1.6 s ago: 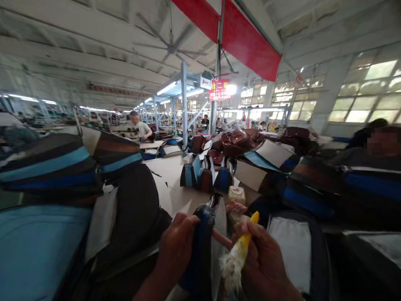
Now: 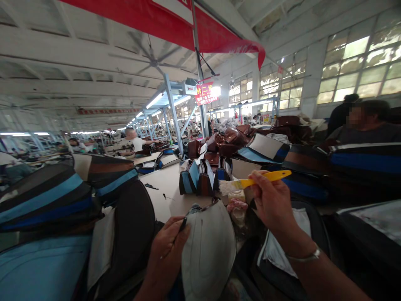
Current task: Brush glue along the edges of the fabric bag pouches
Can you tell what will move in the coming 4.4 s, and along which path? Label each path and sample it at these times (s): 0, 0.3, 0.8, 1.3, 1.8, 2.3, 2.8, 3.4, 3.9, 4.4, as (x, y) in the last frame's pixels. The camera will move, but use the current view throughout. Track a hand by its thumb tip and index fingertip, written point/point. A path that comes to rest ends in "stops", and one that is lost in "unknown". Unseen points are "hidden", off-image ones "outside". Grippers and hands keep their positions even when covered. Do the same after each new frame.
yellow-handled glue brush: (252, 181) (298, 188) (258, 216) (233, 209) (232, 225) (258, 220) (255, 218) (239, 220) (216, 229) (234, 215)
grey fabric pouch with blue and brown ends: (208, 249) (231, 247) (222, 248) (220, 244) (218, 246) (222, 243) (215, 237) (202, 245) (201, 244) (206, 246)
left hand: (191, 228)/(196, 231) (197, 195)/(199, 197) (201, 195)/(200, 199) (199, 196)/(197, 200) (199, 197)/(198, 201) (199, 196)/(198, 200) (200, 210)/(196, 206) (214, 247)/(218, 247) (212, 248)/(217, 251) (213, 246)/(219, 246)
right hand: (252, 174)/(252, 178) (305, 181)/(303, 186) (265, 208)/(263, 213) (231, 211)/(229, 207) (232, 226)/(223, 224) (252, 221)/(251, 215) (261, 216)/(259, 216) (234, 214)/(234, 217) (213, 228)/(216, 232) (224, 222)/(225, 225)

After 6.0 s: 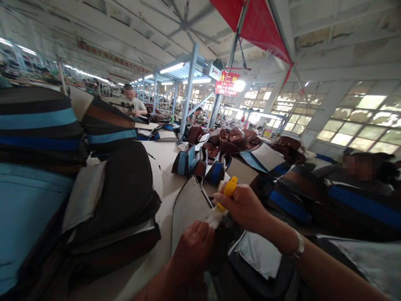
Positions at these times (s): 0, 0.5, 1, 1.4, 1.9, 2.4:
yellow-handled glue brush: (224, 200) (232, 240) (211, 248) (224, 206) (213, 225) (220, 204)
grey fabric pouch with blue and brown ends: (197, 222) (195, 227) (193, 223) (192, 237) (191, 222) (191, 227)
left hand: (213, 238)/(215, 237) (189, 217)/(184, 216) (190, 227)/(183, 217) (180, 228)/(185, 224) (190, 234)/(185, 209) (190, 226)/(196, 212)
right hand: (215, 201)/(226, 211) (238, 214)/(239, 223) (217, 229)/(216, 240) (233, 194)/(232, 204) (222, 211)/(218, 221) (222, 188)/(222, 196)

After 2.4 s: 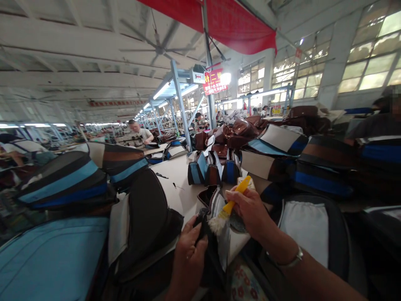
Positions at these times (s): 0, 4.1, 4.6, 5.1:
yellow-handled glue brush: (229, 206) hidden hidden (344, 228)
grey fabric pouch with blue and brown ends: (210, 234) (173, 173) stops
black fabric pouch with light blue stripe: (139, 222) (139, 222) (171, 181) (212, 213)
left hand: (207, 234)/(212, 219) (132, 254)/(154, 264) (184, 205)/(185, 217) (214, 239)/(216, 247)

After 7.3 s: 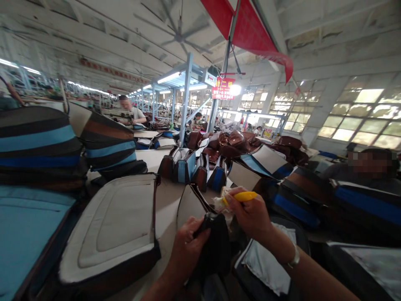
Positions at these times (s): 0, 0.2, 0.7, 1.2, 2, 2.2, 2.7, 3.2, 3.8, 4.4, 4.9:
yellow-handled glue brush: (235, 198) (223, 214) (251, 224) (243, 220) (229, 212) (239, 197) (219, 249) (219, 216) (228, 198) (313, 217) (247, 216)
black fabric pouch with light blue stripe: (204, 230) (201, 230) (203, 235) (205, 232) (200, 232) (200, 233) (192, 228) (192, 241) (193, 241) (233, 233) (198, 220)
left hand: (211, 229)/(213, 232) (210, 229)/(213, 229) (212, 230)/(215, 220) (215, 232)/(214, 233) (222, 242)/(224, 241) (214, 241)/(218, 238) (189, 231)/(189, 221) (187, 232)/(190, 230) (184, 230)/(186, 229) (199, 181)/(202, 181) (188, 199)/(187, 196)
right hand: (226, 199)/(225, 203) (219, 212)/(220, 215) (241, 221)/(239, 221) (236, 218)/(232, 220) (220, 211)/(222, 217) (233, 194)/(235, 199) (228, 231)/(225, 242) (221, 202)/(220, 208) (225, 193)/(221, 195) (326, 216)/(323, 218) (255, 212)/(254, 222)

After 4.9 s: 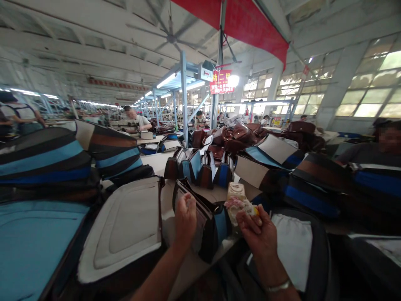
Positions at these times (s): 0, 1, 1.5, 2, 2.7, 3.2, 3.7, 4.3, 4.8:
yellow-handled glue brush: (251, 212) (210, 212) (229, 219) (232, 228) (220, 206) (219, 216) (234, 244) (202, 256) (208, 197)
black fabric pouch with light blue stripe: (202, 219) (199, 234) (199, 239) (200, 239) (203, 237) (203, 240) (199, 235) (186, 232) (190, 242)
left hand: (189, 199)/(188, 196) (206, 248)/(208, 249) (202, 246)/(202, 253) (202, 241)/(205, 243) (215, 247)/(221, 243) (222, 253)/(226, 253) (189, 233)/(193, 232) (176, 237)/(184, 230) (178, 240)/(187, 229)
right hand: (258, 207)/(259, 217) (202, 208)/(208, 214) (214, 224)/(212, 226) (226, 231)/(226, 234) (212, 214)/(222, 221) (209, 223)/(220, 228) (241, 220)/(240, 233) (213, 227)/(212, 239) (202, 190)/(205, 194)

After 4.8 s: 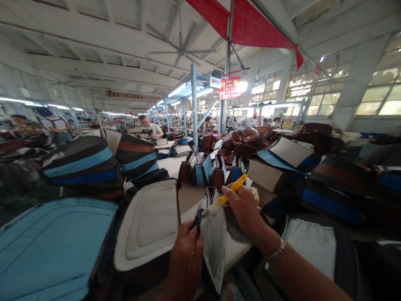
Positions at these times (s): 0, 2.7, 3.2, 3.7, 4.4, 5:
yellow-handled glue brush: (227, 195) hidden hidden (330, 218) (254, 208) (262, 211)
black fabric pouch with light blue stripe: (210, 238) (236, 159) stops
grey fabric pouch with brown and black sides: (148, 224) (148, 224) (152, 226) (161, 181) (209, 248) (203, 233)
left hand: (203, 233)/(209, 224) (248, 185)/(249, 190) (166, 265)/(172, 250) (148, 170)/(148, 182) (186, 262)/(187, 251) (189, 230)/(191, 227)

